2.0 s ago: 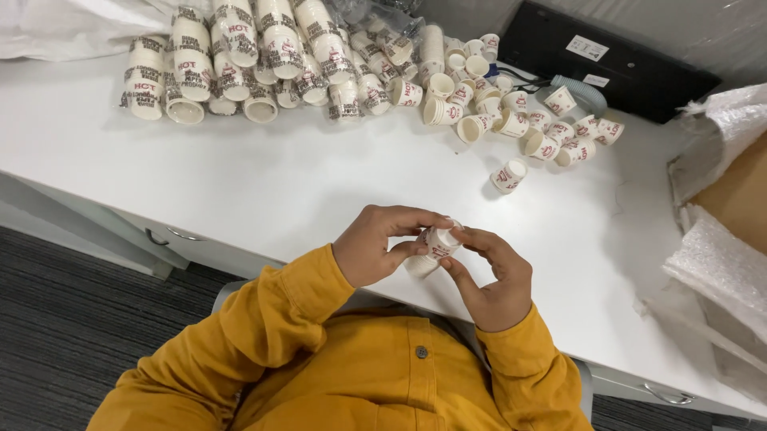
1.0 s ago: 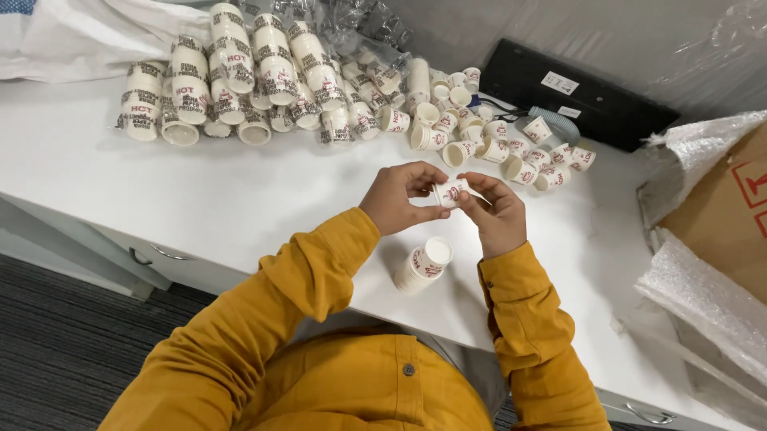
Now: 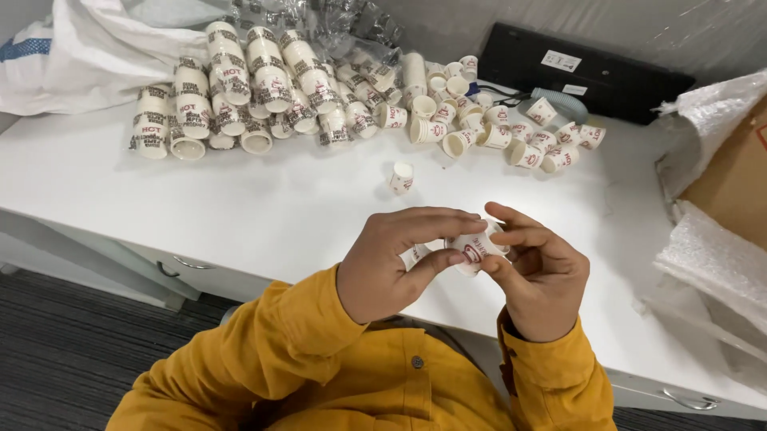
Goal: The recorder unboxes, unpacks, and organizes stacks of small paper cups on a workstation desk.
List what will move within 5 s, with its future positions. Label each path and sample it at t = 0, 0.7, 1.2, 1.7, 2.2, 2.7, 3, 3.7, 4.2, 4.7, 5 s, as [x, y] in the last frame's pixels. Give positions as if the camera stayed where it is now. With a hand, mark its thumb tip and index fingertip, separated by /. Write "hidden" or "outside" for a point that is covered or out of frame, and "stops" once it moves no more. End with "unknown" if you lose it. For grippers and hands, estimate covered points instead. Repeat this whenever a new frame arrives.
small white paper cup with red print: [477, 245] [473, 240] [461, 254] [449, 235] [441, 250] [433, 258] [431, 250] [431, 250] hidden hidden hidden
small white paper cup with red print: [401, 177] [401, 177] [401, 177] [401, 177] [401, 177] [401, 177] [401, 177] [433, 180] [450, 221] [448, 234] [443, 243]
left hand: [463, 262]/[479, 228] [456, 259]/[469, 213] [447, 258]/[462, 192] [438, 249]/[447, 211] [424, 260]/[443, 224] [422, 278]/[434, 235] [386, 210]/[386, 160] [418, 180]/[423, 161] [435, 213]/[457, 186] [426, 241]/[452, 201] [423, 244]/[448, 214]
right hand: [485, 259]/[496, 238] [467, 253]/[498, 233] [473, 267]/[487, 233] [458, 258]/[477, 225] [450, 272]/[464, 240] [441, 278]/[447, 244] [470, 222]/[464, 193] [440, 195]/[452, 167] [473, 236]/[488, 202] [463, 255]/[478, 217] [457, 262]/[467, 225]

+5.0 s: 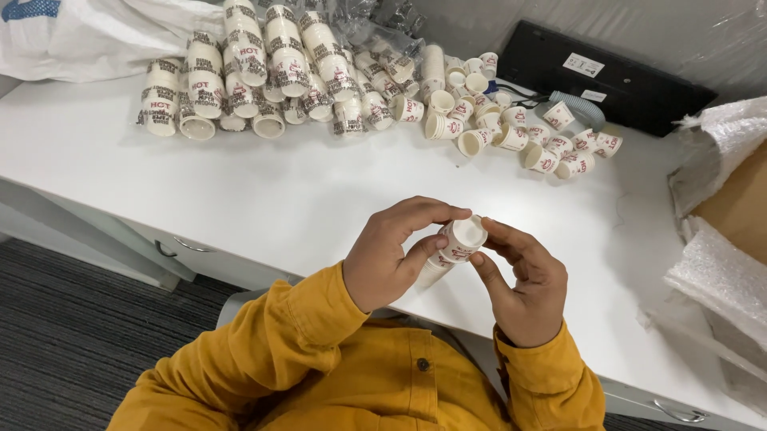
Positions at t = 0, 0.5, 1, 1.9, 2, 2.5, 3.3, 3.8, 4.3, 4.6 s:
small white paper cup with red print: [461, 239] [450, 246] [446, 243] [446, 243] [446, 243] [446, 243] [446, 243] [446, 243] [446, 243] hidden
small white paper cup with red print: [475, 140] [475, 140] [475, 140] [452, 136] [450, 145] [469, 180] [525, 187] [489, 176] [523, 236] [512, 251]
small white paper cup with red print: hidden hidden hidden hidden hidden hidden hidden [447, 188] [393, 194] [388, 194]
left hand: [440, 239]/[469, 210] [428, 245]/[448, 226] [407, 229]/[428, 201] [449, 164]/[449, 144] [446, 169]/[447, 145] [450, 207]/[447, 167] [438, 160]/[433, 140] [439, 208]/[442, 173] [398, 214]/[395, 159] [483, 276]/[502, 231]
right hand: [471, 259]/[484, 223] [458, 262]/[466, 230] [485, 242]/[496, 207] [453, 206]/[456, 164] [457, 203]/[463, 171] [461, 198]/[480, 160] [514, 202]/[533, 166] [485, 192]/[497, 163] [508, 262]/[546, 216] [483, 278]/[536, 239]

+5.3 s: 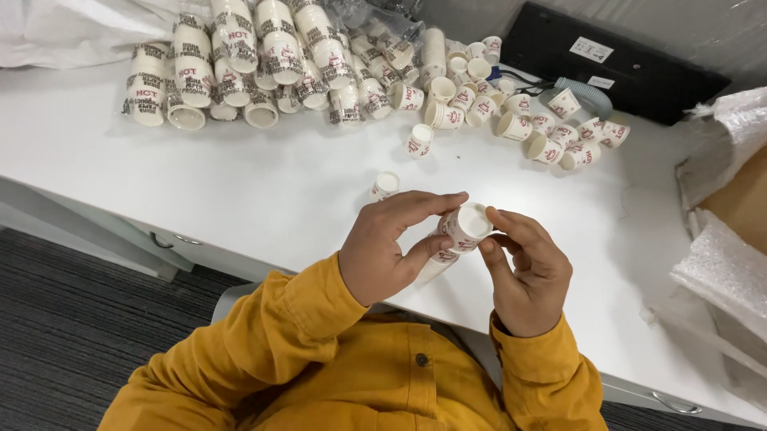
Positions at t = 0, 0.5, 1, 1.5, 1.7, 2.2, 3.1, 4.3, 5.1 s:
tall stack of paper cups: [436, 262] [436, 262] [436, 257] [440, 253] [445, 257] [445, 257] [445, 257] [439, 264] [424, 236]
small white paper cup with red print: [466, 226] [463, 235] [453, 239] [451, 239] [450, 236] [450, 236] hidden hidden hidden
small white paper cup with red print: [385, 187] [385, 187] [385, 187] [385, 187] [385, 187] [399, 178] [481, 236] [458, 241] hidden
left hand: [445, 242]/[466, 197] [443, 248]/[469, 206] [436, 247]/[454, 217] [426, 249]/[451, 211] [388, 201]/[412, 160] [391, 193]/[407, 163] [456, 243]/[472, 210] [443, 248]/[456, 230] [433, 245]/[415, 204]
right hand: [482, 244]/[492, 213] [476, 251]/[486, 224] [462, 260]/[471, 225] [468, 263]/[480, 222] [508, 237]/[522, 196] [493, 207]/[488, 179] [486, 258]/[509, 220] [466, 262]/[470, 230] [443, 293]/[457, 258]

